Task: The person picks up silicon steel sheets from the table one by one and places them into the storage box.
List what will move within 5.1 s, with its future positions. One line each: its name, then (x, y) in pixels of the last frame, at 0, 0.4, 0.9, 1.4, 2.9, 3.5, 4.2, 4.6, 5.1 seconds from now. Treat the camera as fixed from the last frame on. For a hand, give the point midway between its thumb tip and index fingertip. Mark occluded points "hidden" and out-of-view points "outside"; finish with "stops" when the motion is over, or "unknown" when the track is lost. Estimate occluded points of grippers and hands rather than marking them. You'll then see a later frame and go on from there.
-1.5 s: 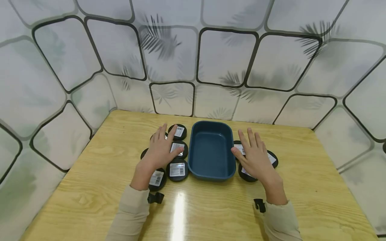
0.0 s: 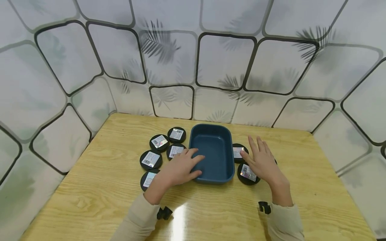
left hand: (203, 164) (202, 174) stops
right hand: (245, 144) (246, 145) (249, 147) (252, 150) (256, 156) (257, 159) (257, 160) (259, 159) (261, 159)

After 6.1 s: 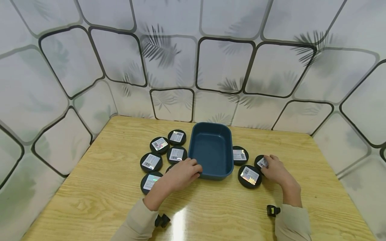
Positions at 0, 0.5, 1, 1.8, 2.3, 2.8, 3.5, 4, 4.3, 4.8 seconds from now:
black round disc with white label: (264, 163) (263, 163) (264, 163) (265, 162) (265, 158) (263, 154) (248, 153) (240, 154) (236, 155) (228, 157)
right hand: (264, 162) (262, 162) (262, 162) (264, 160) (264, 156) (261, 152) (247, 151) (238, 153) (235, 154) (226, 156)

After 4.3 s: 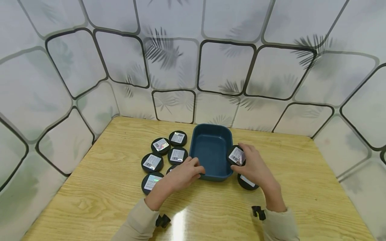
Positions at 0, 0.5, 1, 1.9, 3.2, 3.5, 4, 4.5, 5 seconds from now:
black round disc with white label: (237, 156) (228, 158) (221, 159) (213, 160) (211, 165) (210, 165) stops
right hand: (235, 155) (226, 157) (219, 158) (211, 159) (208, 162) (208, 163) (207, 165) stops

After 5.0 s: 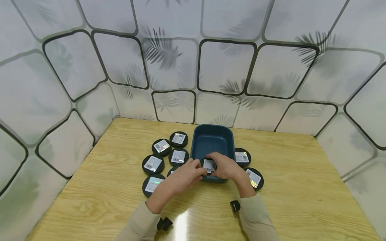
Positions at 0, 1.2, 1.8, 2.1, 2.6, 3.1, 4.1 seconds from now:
right hand: (207, 167) (206, 159) (205, 160) (204, 161) (206, 161) (220, 153) (233, 156)

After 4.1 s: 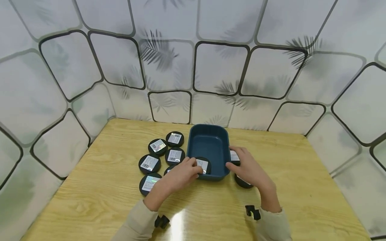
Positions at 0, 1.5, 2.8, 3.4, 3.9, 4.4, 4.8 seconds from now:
right hand: (228, 154) (238, 166) (238, 169) (238, 172) (237, 172) (240, 171) (241, 170)

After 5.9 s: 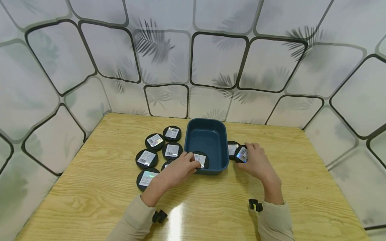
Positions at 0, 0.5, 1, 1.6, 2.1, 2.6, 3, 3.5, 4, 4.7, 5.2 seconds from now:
black round disc with white label: (244, 155) (241, 151) (236, 151) (227, 152) (221, 153) (217, 153) (216, 154) (212, 154) (209, 156) stops
right hand: (242, 153) (240, 148) (232, 149) (223, 150) (216, 151) (213, 152) (212, 152) (207, 152) (205, 154) stops

